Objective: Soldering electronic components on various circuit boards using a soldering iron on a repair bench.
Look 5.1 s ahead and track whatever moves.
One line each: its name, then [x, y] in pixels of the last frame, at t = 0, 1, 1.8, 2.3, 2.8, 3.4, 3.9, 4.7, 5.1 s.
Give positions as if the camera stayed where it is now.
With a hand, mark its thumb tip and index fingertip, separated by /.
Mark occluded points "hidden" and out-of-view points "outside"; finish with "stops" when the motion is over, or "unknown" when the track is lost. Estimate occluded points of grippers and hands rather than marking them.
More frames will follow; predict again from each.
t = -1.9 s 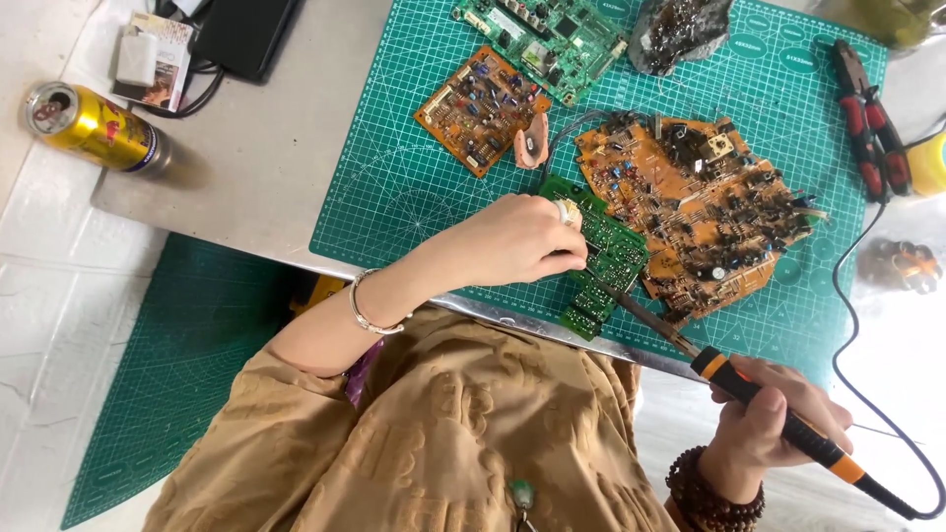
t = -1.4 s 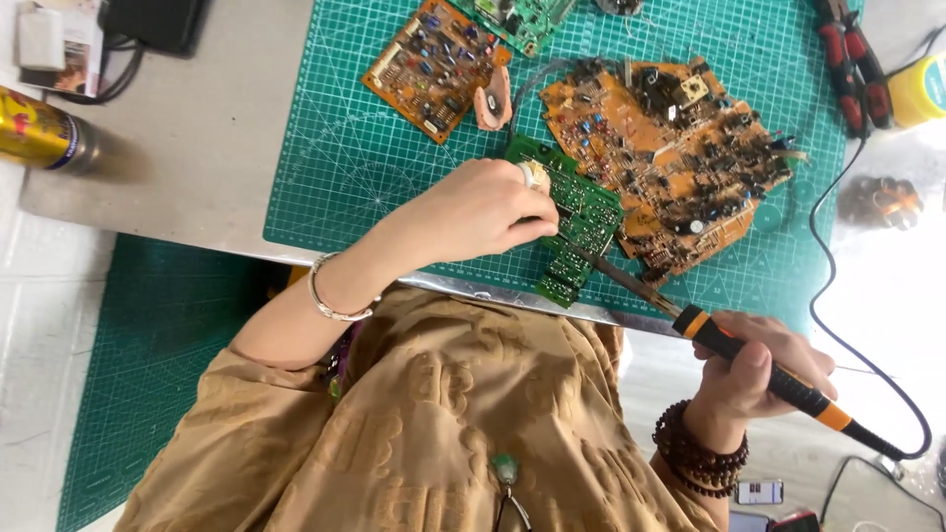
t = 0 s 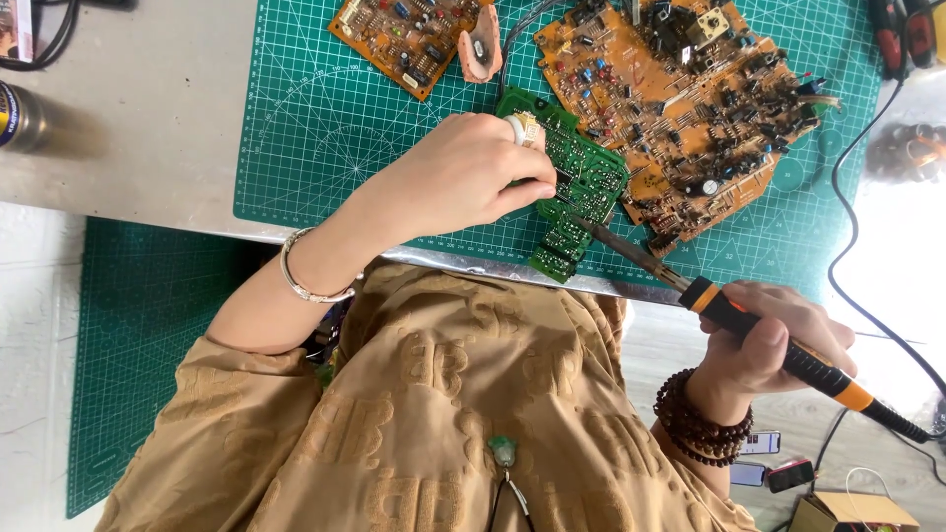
black and orange soldering iron: [724, 310] [726, 313] [727, 312] [735, 313] [760, 309] [763, 296] stops
right hand: [787, 325]/[738, 299] [785, 330]/[740, 301] [788, 325]/[742, 300] [802, 328]/[752, 304] [830, 320]/[788, 316] [829, 309]/[812, 309] [830, 305]/[809, 307] [831, 303]/[795, 305] [830, 305]/[803, 308]

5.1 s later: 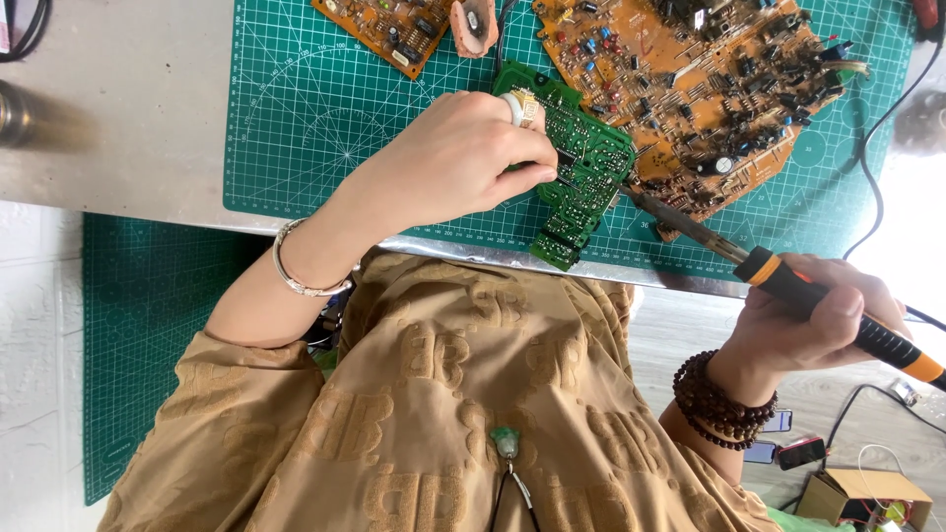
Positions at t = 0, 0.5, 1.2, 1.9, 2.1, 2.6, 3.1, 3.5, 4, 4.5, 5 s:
black and orange soldering iron: [780, 281] [781, 281] [780, 282] [776, 285] [779, 294] [770, 293] [769, 292] [769, 293] [761, 288] stops
thin black tweezers: [531, 164] [527, 164] [521, 153] [540, 174] [537, 188] stops
left hand: [552, 175]/[548, 175] [551, 177]/[549, 174] [548, 167]/[544, 161] [561, 180]/[556, 174] [559, 190]/[556, 185] [559, 194]/[556, 188] [558, 192]/[557, 189] [559, 194]/[559, 188] stops
right hand: [852, 291]/[823, 293] [854, 292]/[822, 291] [853, 292]/[826, 292] [847, 295]/[798, 292] [855, 296]/[813, 301] [843, 293]/[795, 296] [844, 292]/[792, 296] [840, 294]/[799, 298] [830, 287]/[774, 272] [827, 280]/[772, 269] [825, 280]/[771, 269]

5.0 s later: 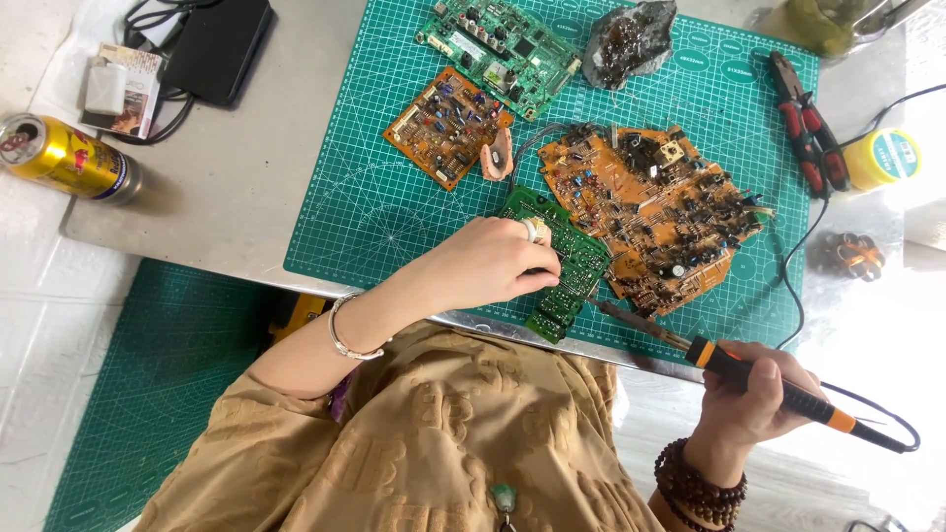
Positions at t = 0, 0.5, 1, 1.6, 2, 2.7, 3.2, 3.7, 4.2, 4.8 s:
left hand: [555, 281]/[553, 274] [555, 281]/[552, 274] [552, 282]/[552, 276] [551, 286]/[550, 279] [550, 302]/[547, 292] [545, 307]/[545, 296] stops
right hand: [768, 358]/[729, 352] [763, 359]/[725, 351] [753, 350]/[723, 341] [742, 355]/[720, 349] [751, 358]/[724, 349] [753, 355]/[723, 355] [762, 362]/[725, 353] stops

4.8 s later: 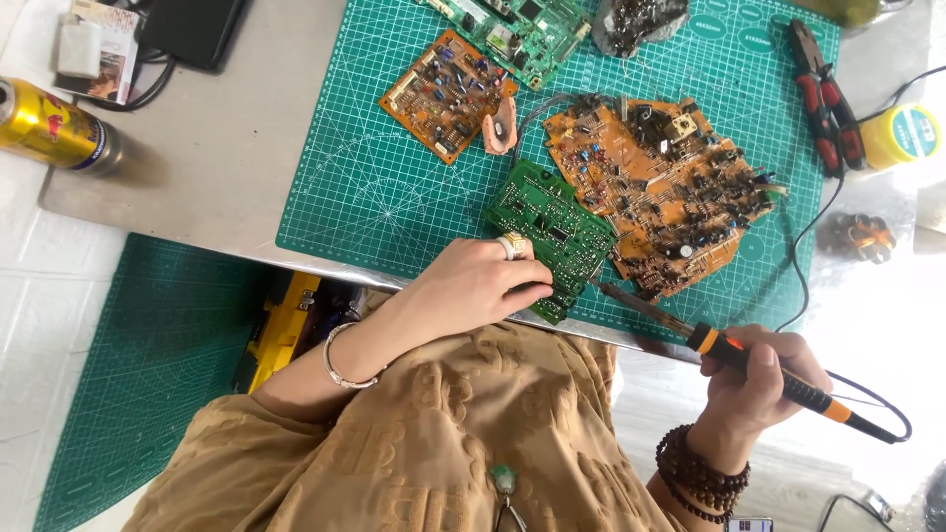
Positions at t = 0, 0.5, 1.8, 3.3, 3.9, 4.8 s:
left hand: [549, 290]/[549, 279] [548, 289]/[549, 279] [550, 288]/[550, 277] [551, 308]/[557, 300] stops

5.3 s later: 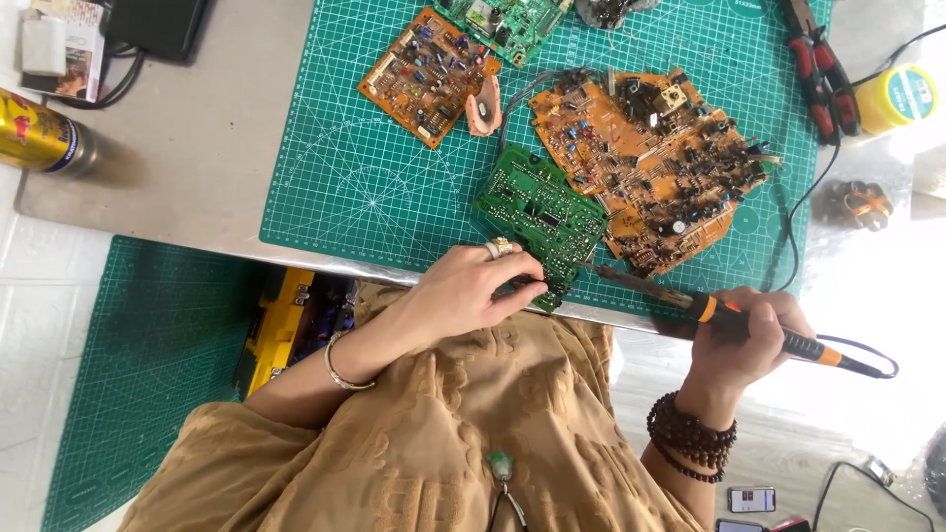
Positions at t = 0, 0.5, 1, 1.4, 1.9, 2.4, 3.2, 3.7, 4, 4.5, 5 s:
black and orange soldering iron: [727, 316] [736, 315] [731, 320] [734, 320] [732, 323] [731, 322] [729, 323] [735, 309] [740, 312] stops
right hand: [758, 306]/[734, 320] [769, 304]/[733, 307] [769, 312]/[743, 323] [772, 313]/[747, 322] [772, 317]/[743, 326] [769, 316]/[741, 324] [768, 315]/[746, 332] [777, 294]/[751, 301] [791, 294]/[755, 303] [791, 299]/[768, 324] [800, 299]/[785, 324]

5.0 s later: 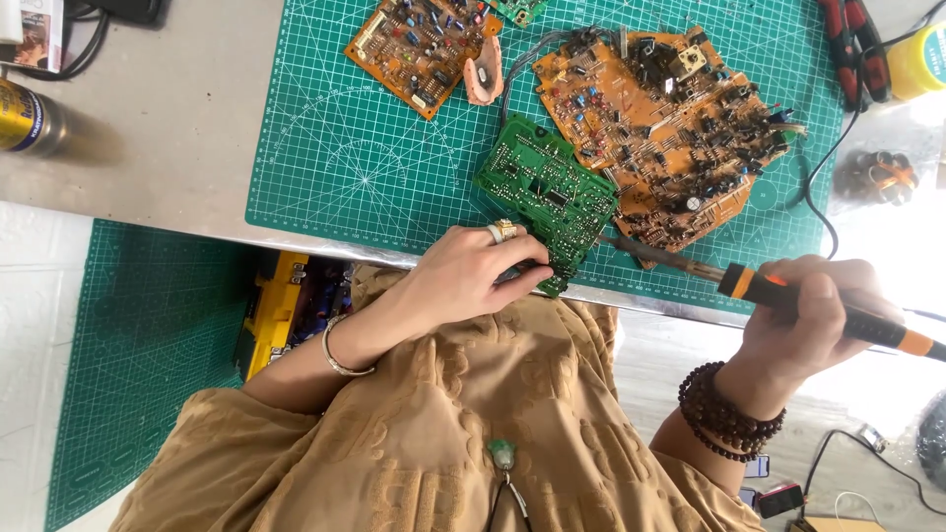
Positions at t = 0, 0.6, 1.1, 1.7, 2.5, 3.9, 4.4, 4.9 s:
black and orange soldering iron: [763, 290] [764, 284] [763, 285] [761, 286] [763, 284] [792, 138] [720, 143] [719, 135]
right hand: [823, 279]/[804, 305] [821, 275]/[788, 287] [823, 275]/[793, 300] [818, 274]/[781, 281] [819, 271]/[783, 282] [853, 83]/[821, 111] [764, 86]/[726, 118] [764, 82]/[729, 105]

